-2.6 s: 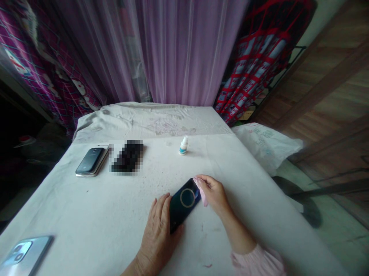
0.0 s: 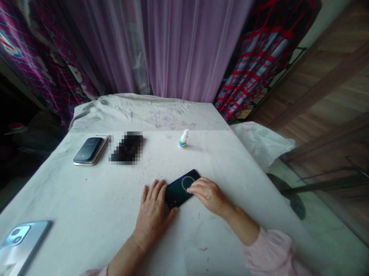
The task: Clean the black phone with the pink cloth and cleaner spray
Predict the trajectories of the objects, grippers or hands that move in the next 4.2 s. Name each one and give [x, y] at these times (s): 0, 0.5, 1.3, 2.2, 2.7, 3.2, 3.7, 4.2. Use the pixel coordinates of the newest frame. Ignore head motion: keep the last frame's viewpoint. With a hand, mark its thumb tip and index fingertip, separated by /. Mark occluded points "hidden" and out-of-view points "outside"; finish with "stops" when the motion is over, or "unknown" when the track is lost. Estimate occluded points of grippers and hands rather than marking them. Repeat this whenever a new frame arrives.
black phone with ring on its back: [179, 190] [179, 190] [180, 190] [183, 194] [181, 187] [175, 183] [174, 174] [174, 175]
pink cloth: [190, 190] [181, 192] [193, 190] [196, 197] [202, 185] [190, 169] [195, 173] [172, 168]
left hand: [172, 205]/[168, 185] [172, 206]/[169, 185] [172, 205]/[169, 184] [167, 190]/[169, 183] [196, 217]/[194, 203] [168, 197]/[166, 178] [172, 184]/[167, 165] [172, 183]/[168, 166]
right hand: [192, 190]/[186, 193] [185, 191]/[180, 195] [194, 189]/[189, 193] [198, 195]/[192, 197] [199, 178]/[195, 173] [187, 165]/[182, 162] [189, 165]/[185, 166] [173, 167]/[170, 170]

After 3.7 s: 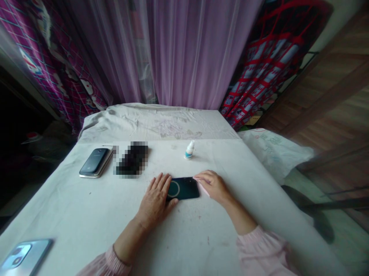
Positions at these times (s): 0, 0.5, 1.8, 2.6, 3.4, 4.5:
pink cloth: [203, 187] [178, 181] [193, 182] [183, 182] [193, 188] [196, 187]
right hand: [197, 178]/[192, 179] [180, 180]/[176, 183] [193, 181]/[190, 183] [183, 181]/[180, 183] [195, 188]/[188, 188] [198, 185]/[191, 184]

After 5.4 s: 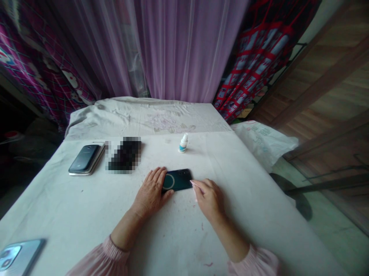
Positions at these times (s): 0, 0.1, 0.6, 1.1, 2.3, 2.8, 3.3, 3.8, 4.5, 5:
pink cloth: [194, 189] [193, 184] [187, 169] [180, 170] hidden hidden [193, 170] [175, 180] [191, 188] [199, 189]
left hand: [173, 189]/[168, 171] [173, 189]/[168, 170] [172, 187]/[166, 169] [173, 187]/[167, 169] [173, 187]/[167, 170] [173, 187]/[169, 170] [173, 187]/[168, 169] [168, 189]/[166, 170] [158, 191]/[167, 169] [158, 191]/[166, 169]
right hand: [195, 183]/[191, 180] [194, 178]/[189, 176] [190, 169]/[186, 169] [182, 169]/[178, 172] [176, 167]/[173, 169] [177, 167]/[174, 169] [190, 166]/[186, 168] [176, 178]/[172, 181] [193, 187]/[188, 191] [170, 191]/[167, 196]

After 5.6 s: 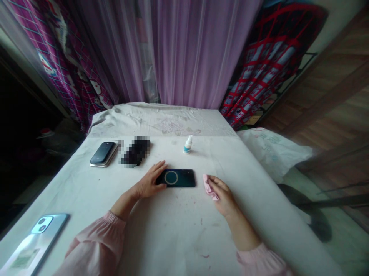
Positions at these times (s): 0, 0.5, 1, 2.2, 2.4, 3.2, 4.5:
pink cloth: [210, 189] [195, 185] [190, 187] [187, 188] [190, 189] [188, 190] hidden
left hand: [164, 185]/[169, 166] [191, 187]/[186, 180] [186, 182]/[181, 187] [185, 192]/[184, 178] [185, 192]/[187, 182] [183, 186]/[181, 188] [173, 183]/[174, 172]
right hand: [208, 179]/[205, 177] [198, 176]/[197, 174] [201, 176]/[200, 174] [194, 187]/[192, 175] [192, 187]/[190, 177] [189, 190]/[188, 186] unknown

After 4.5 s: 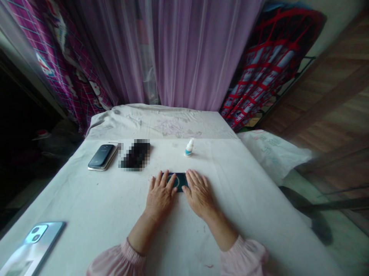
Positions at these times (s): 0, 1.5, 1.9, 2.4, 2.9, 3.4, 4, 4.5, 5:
left hand: [175, 187]/[175, 175] [164, 191]/[164, 173] [164, 190]/[163, 173] [165, 190]/[164, 173] [168, 191]/[165, 173] stops

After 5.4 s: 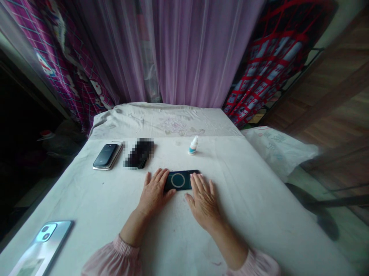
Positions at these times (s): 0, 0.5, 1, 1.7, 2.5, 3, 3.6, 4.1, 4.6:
black phone with ring on its back: [183, 180] [182, 180] [182, 179] [182, 181] [197, 182] stops
pink cloth: [195, 177] hidden hidden [189, 171] [185, 172] [205, 175] [207, 175] [193, 178] [197, 174]
left hand: [174, 188]/[171, 171] [174, 188]/[170, 171] [174, 188]/[170, 171] [177, 189]/[173, 172] [175, 191]/[179, 174] [180, 192]/[178, 174] stops
right hand: [187, 192]/[191, 175] [183, 186]/[186, 171] [184, 182]/[185, 169] [180, 184]/[182, 170] [176, 189]/[178, 173] [201, 185]/[199, 172] [202, 187]/[199, 173] [190, 194]/[187, 177] [188, 188]/[190, 173]

